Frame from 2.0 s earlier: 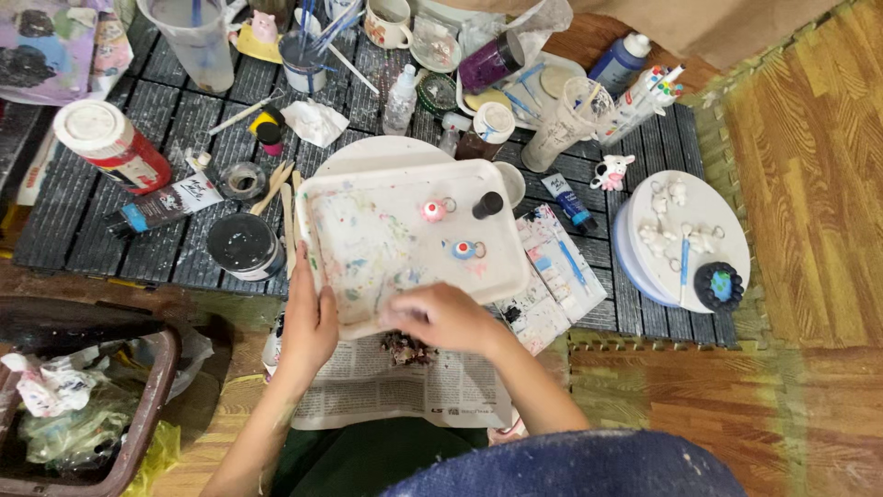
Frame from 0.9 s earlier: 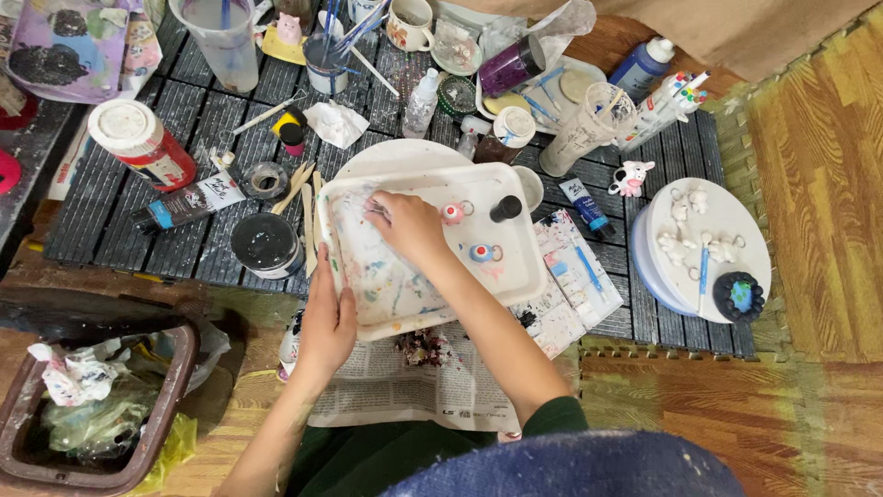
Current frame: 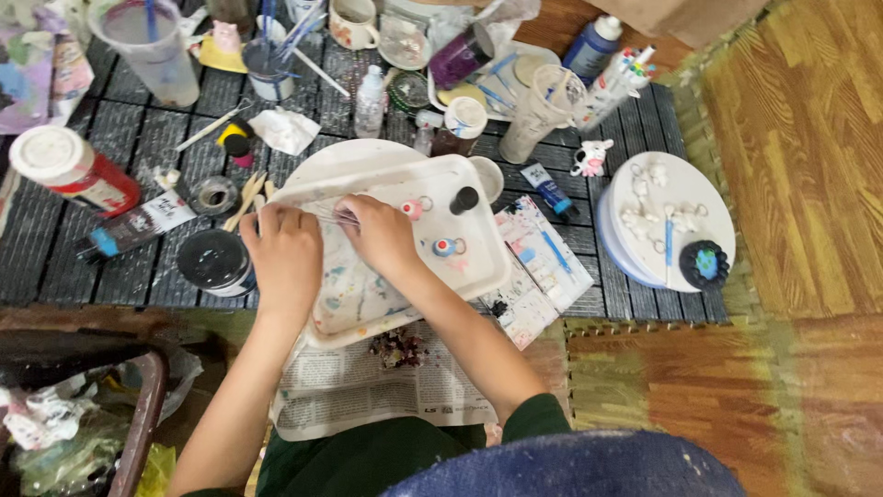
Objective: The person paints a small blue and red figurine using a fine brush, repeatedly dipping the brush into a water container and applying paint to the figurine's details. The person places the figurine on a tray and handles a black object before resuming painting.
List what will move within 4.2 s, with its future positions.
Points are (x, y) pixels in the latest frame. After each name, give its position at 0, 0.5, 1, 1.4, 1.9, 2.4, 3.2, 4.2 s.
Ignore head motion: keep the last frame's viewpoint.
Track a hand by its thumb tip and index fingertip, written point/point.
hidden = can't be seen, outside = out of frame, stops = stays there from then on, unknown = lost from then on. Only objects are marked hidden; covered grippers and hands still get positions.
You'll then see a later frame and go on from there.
pale pink tweezers: (333, 217) (497, 276) (632, 364) (610, 368) (574, 332) (432, 271) (423, 231) (416, 230)
paint-stained white tray: (390, 248) (413, 245) (413, 245) (413, 245) (413, 245) (413, 245) (405, 255) (403, 258)
left hand: (308, 227)/(305, 224) (470, 334)/(469, 321) (519, 369)/(531, 361) (599, 372)/(608, 353) (532, 326)/(546, 315) (338, 276)/(338, 257) (348, 255)/(349, 242) (400, 348)/(396, 346)
right hand: (342, 222)/(342, 212) (484, 280)/(490, 269) (615, 371)/(611, 358) (603, 365)/(605, 371) (546, 333)/(563, 343) (411, 282)/(431, 284) (407, 236)/(415, 230) (403, 237)/(408, 227)

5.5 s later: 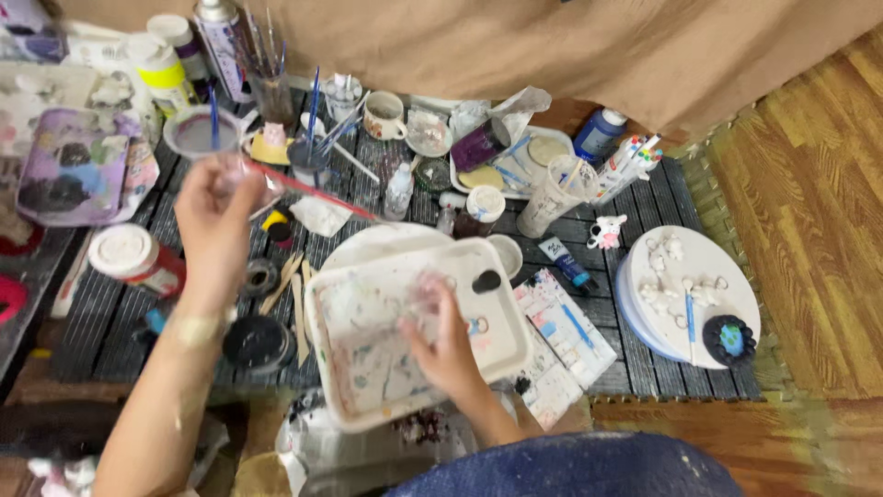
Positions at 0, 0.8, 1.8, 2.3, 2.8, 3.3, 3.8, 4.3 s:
red fine paintbrush: (312, 193) (388, 336) (361, 330) (349, 328) (354, 329) (410, 326) (434, 336) (436, 339)
clear plastic brush sleeve: (297, 186) (390, 339) (375, 334) (365, 332) (351, 328) (376, 327) (391, 335) (387, 340)
left hand: (253, 178)/(246, 169) (389, 344)/(394, 335) (355, 333)/(361, 321) (345, 330)/(350, 317) (351, 334)/(283, 309) (352, 336)/(348, 324) (372, 341)/(371, 326) (371, 345)/(372, 334)
right hand: (402, 319)/(426, 276) (444, 357)/(454, 350) (449, 354)/(449, 346) (464, 348)/(465, 342) (433, 365)/(431, 339) (455, 346)/(449, 326) (453, 341)/(447, 340) (465, 345)/(469, 326)

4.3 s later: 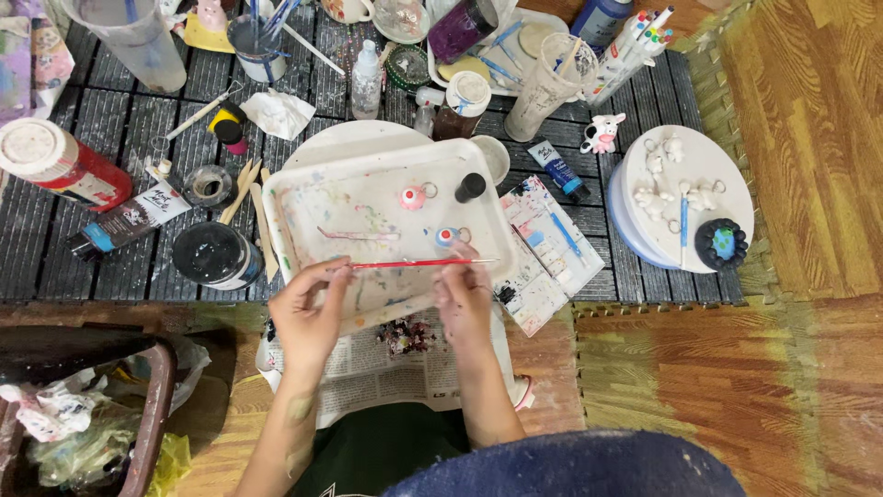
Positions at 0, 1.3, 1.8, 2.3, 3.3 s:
red fine paintbrush: (419, 262) (437, 263) (412, 279) (406, 299) (347, 292)
clear plastic brush sleeve: (362, 268) (142, 239) (101, 265) stops
left hand: (345, 272)/(345, 261) (78, 289)/(76, 287) (137, 285)/(110, 270) (399, 315)/(406, 288) (324, 279)/(332, 268)
right hand: (451, 267)/(456, 247) (519, 259)/(511, 255) (488, 259)/(478, 252) (440, 280)/(435, 268) (447, 278)/(442, 259)

